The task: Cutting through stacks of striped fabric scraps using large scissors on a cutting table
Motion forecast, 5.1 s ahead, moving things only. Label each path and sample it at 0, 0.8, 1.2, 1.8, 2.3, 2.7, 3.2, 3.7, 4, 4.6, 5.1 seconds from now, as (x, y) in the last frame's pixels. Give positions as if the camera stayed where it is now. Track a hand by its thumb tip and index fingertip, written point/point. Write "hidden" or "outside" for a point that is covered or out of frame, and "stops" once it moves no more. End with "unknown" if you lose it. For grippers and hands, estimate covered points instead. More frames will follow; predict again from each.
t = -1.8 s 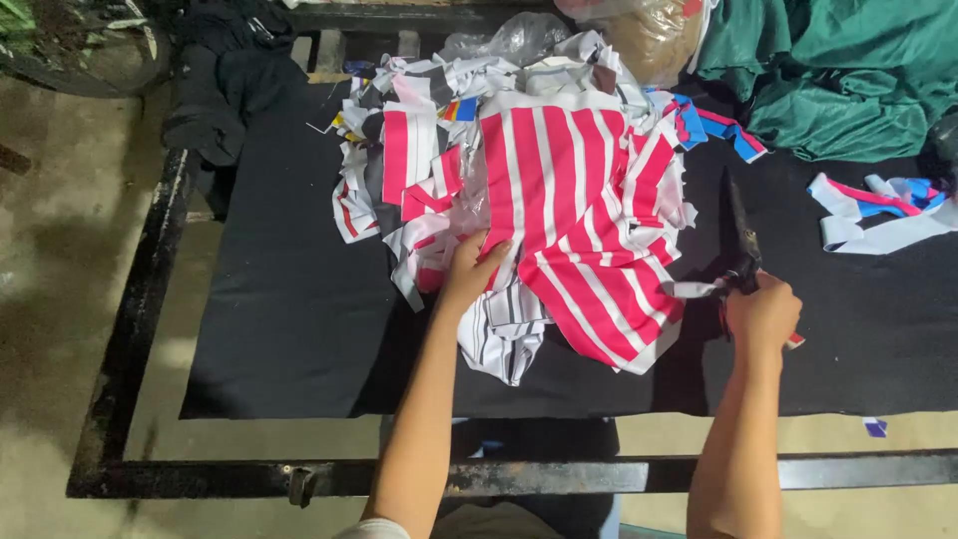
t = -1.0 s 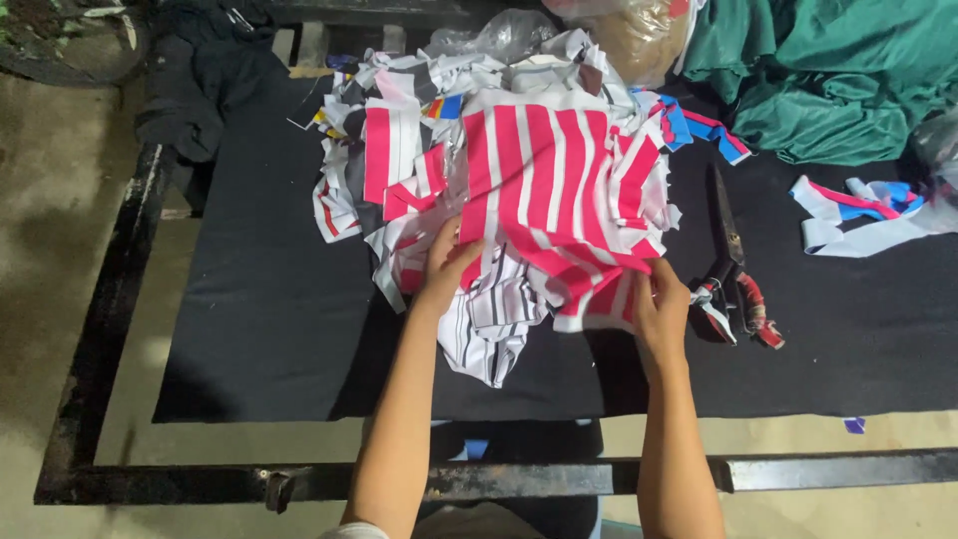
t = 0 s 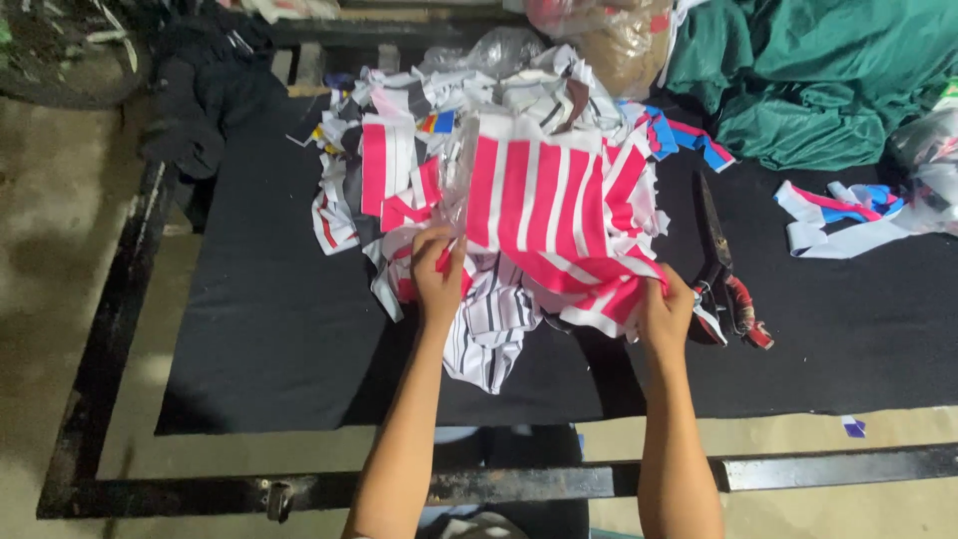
pink and white striped fabric piece: (554, 222) (547, 245) (545, 255) (556, 285) (562, 111) (534, 211) (534, 211) (540, 221) (541, 229) (539, 232) (534, 236)
left hand: (463, 239)/(461, 239) (497, 260)/(488, 259) (490, 291)/(500, 273) (506, 311)/(503, 277) (467, 118)/(487, 104) (510, 292)/(489, 257) (497, 253)/(478, 242) (487, 238)/(471, 231) (507, 249)/(476, 244) (483, 234)/(498, 237) (487, 234)/(483, 266)
right hand: (650, 278)/(638, 285) (597, 298)/(601, 271) (575, 321)/(566, 301) (596, 340)/(577, 304) (672, 159)/(635, 111) (563, 298)/(567, 245) (597, 285)/(588, 259) (580, 305)/(622, 255) (695, 296)/(721, 299) (699, 301)/(727, 295) (711, 289)/(708, 305)

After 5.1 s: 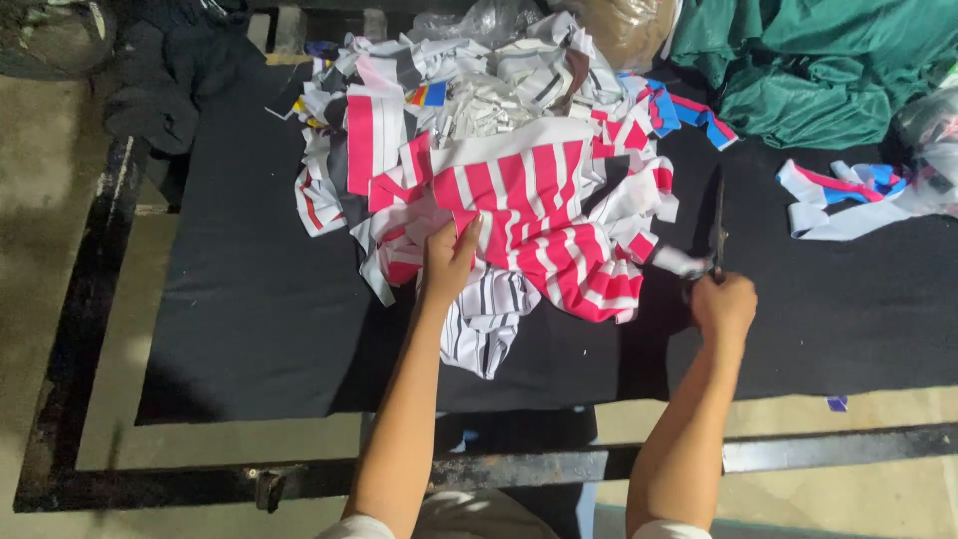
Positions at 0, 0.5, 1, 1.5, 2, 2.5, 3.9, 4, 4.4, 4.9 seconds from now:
large black scissors with cloth-wrapped handles: (716, 258) (657, 272) (534, 377) (534, 378) (525, 345) (520, 321) stops
pink and white striped fabric piece: (533, 219) (530, 218) (528, 220) (532, 220) (533, 221) (533, 218) (536, 238) stops
left hand: (482, 216)/(478, 250) (477, 210)/(477, 244) (471, 215)/(482, 216) (471, 217)/(484, 225) (469, 221)/(478, 211) (466, 221)/(460, 213) (460, 224)/(455, 214) (461, 225)/(456, 214) (461, 229)/(462, 213) (466, 226)/(466, 210)
right hand: (712, 271)/(707, 287) (684, 326)/(653, 333) (571, 469)/(531, 431) (549, 445)/(529, 439) (537, 416)/(521, 410) (523, 382)/(519, 386) (527, 379)/(510, 378) (525, 377)/(515, 384) (524, 368)/(514, 383) (524, 365)/(513, 379)

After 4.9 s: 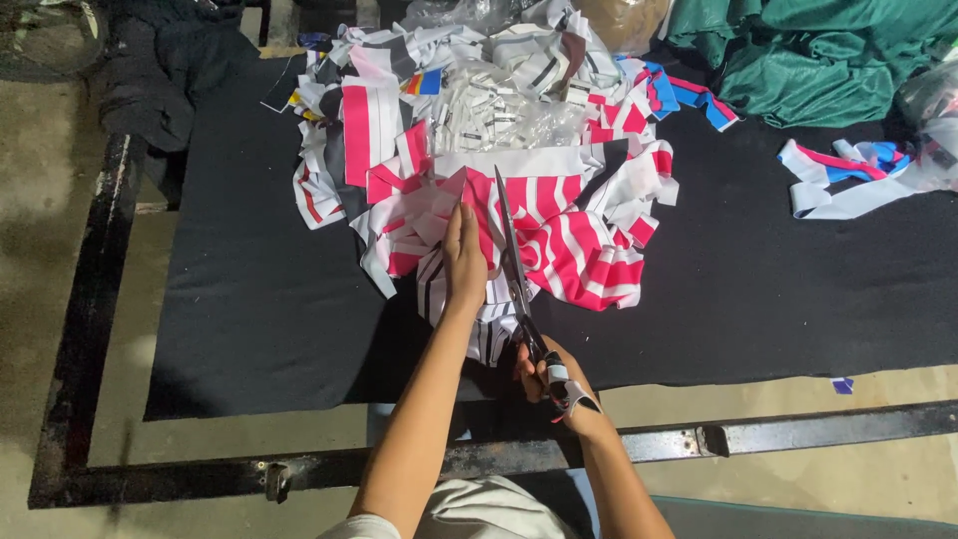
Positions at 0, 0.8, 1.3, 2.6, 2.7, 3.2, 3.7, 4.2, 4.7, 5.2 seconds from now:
large black scissors with cloth-wrapped handles: (519, 302) (515, 312) (510, 321) (520, 310) (517, 310) (516, 304) (508, 298) stops
pink and white striped fabric piece: (539, 225) (538, 227) (537, 233) (530, 201) stops
left hand: (467, 214)/(467, 198) (469, 219)/(468, 220) (446, 165)/(462, 191) (467, 213)/(458, 214) (475, 212)/(481, 220) (477, 217)/(460, 215) (473, 213)/(458, 215) (479, 230)/(475, 226) (483, 233)/(480, 231) (486, 228)/(486, 223)
right hand: (527, 352)/(517, 366) (534, 381)/(515, 377) (544, 387)/(532, 392) (539, 366)/(529, 370) (528, 368)/(527, 374) (526, 356)/(519, 366) (525, 353)/(512, 357) (521, 355)/(511, 352) (522, 346)/(515, 358) (522, 347)/(512, 358)

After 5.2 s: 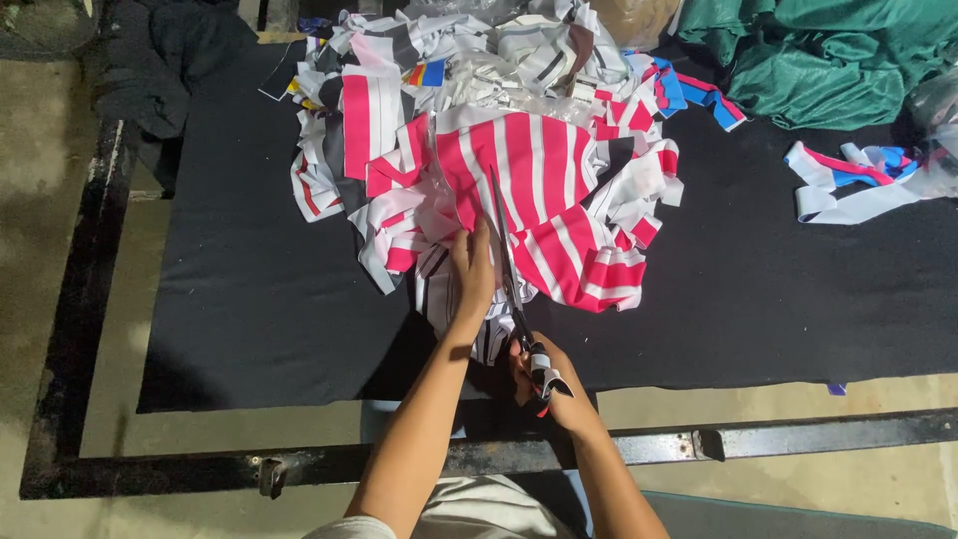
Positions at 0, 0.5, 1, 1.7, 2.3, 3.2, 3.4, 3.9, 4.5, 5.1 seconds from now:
large black scissors with cloth-wrapped handles: (512, 295) (512, 295) (511, 295) (512, 295) (512, 296) (511, 296) (510, 296) (593, 347) (716, 245) (716, 244)
pink and white striped fabric piece: (533, 204) (532, 203) (532, 203) (533, 203) (533, 205) (532, 206) (532, 205) (532, 209) (533, 207) (540, 238)
left hand: (487, 225)/(487, 220) (483, 221)/(487, 212) (486, 221)/(480, 214) (485, 231)/(481, 226) (481, 231)/(488, 232) (479, 225)/(489, 227) (479, 229)/(485, 227) (448, 213)/(447, 208) (474, 209)/(474, 211) (483, 250)/(476, 233)
right hand: (521, 348)/(510, 358) (519, 353)/(511, 357) (519, 354)/(514, 363) (517, 350)/(514, 364) (518, 349)/(514, 366) (517, 348)/(511, 373) (516, 348)/(513, 374) (625, 421)/(607, 399) (702, 281)/(727, 260) (637, 279)/(636, 289)

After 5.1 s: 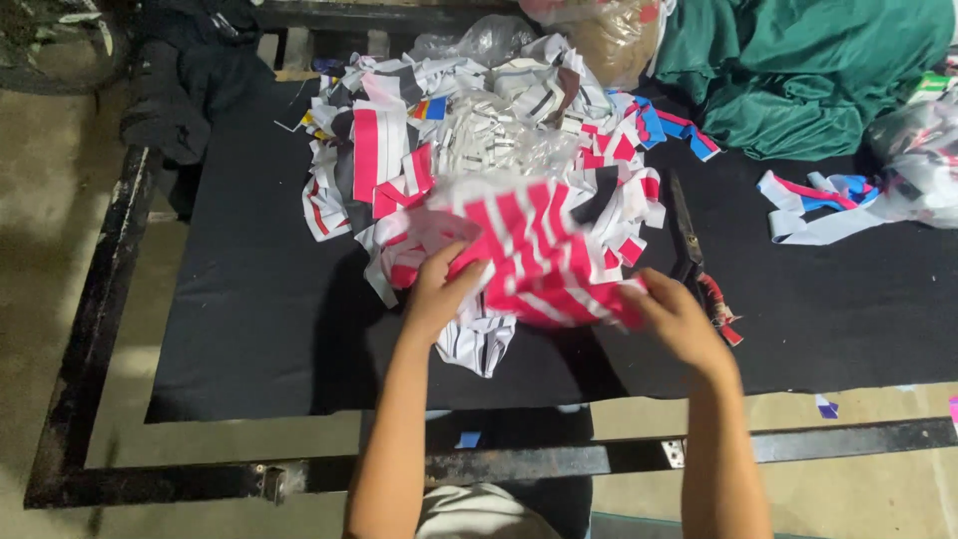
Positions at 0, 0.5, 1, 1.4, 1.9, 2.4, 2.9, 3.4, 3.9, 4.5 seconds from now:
large black scissors with cloth-wrapped handles: (693, 264) (693, 264) (693, 264) (693, 264) (693, 264) (693, 264) (698, 261) (700, 262) (696, 266) (584, 275)
pink and white striped fabric piece: (536, 252) (625, 60) (526, 181) (521, 186) (528, 203) (549, 216) (540, 198) (544, 201) (545, 208) (535, 208)
left hand: (483, 261)/(477, 246) (486, 44)/outside (492, 223)/(455, 207) (476, 223)/(448, 219) (504, 198)/(487, 177) (601, 177)/(592, 146) (476, 219)/(460, 212) (481, 216)/(475, 213) (495, 211)/(476, 229) (481, 210)/(477, 231)
right hand: (625, 289)/(624, 299) (808, 80)/(800, 107) (628, 240)/(632, 231) (595, 265)/(602, 261) (598, 260)/(606, 249) (601, 259)/(606, 250) (669, 288)/(685, 286) (677, 300)/(707, 288) (695, 293)/(699, 286) (633, 288)/(587, 310)

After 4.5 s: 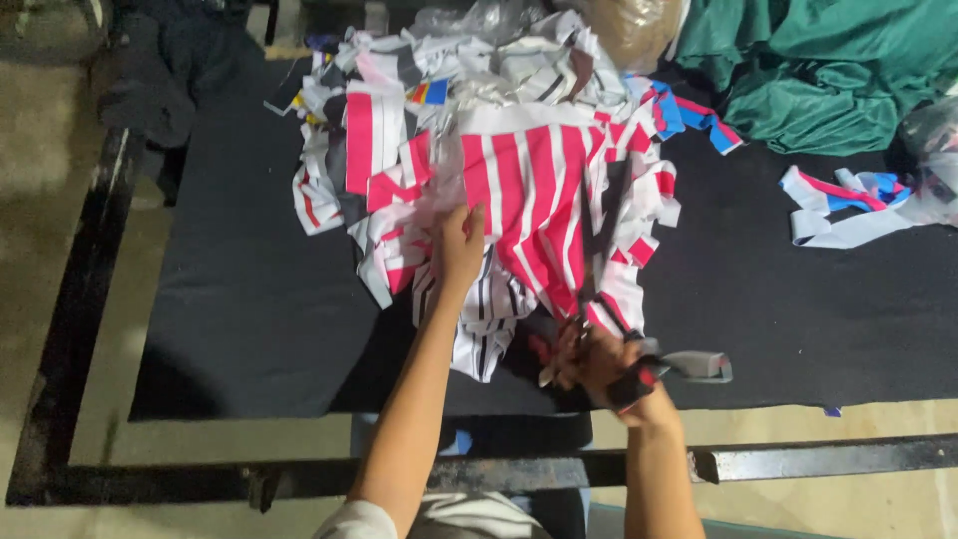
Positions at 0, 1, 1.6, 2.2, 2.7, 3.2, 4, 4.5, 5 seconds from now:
large black scissors with cloth-wrapped handles: (590, 284) (521, 310) (521, 310) (516, 298) stops
pink and white striped fabric piece: (539, 207) (551, 213) stops
left hand: (480, 208)/(475, 230) (488, 211)/(487, 222) (499, 207)/(495, 226) (485, 212)/(486, 213) (484, 214)/(484, 211) (488, 215)/(490, 213) stops
right hand: (642, 301)/(592, 321) (538, 376)/(513, 384) (515, 377)/(506, 381) (514, 353)/(501, 360) (506, 350)/(498, 364) (514, 355)/(501, 356) (510, 352)/(504, 370) (512, 352)/(509, 368) (512, 362)/(510, 373)

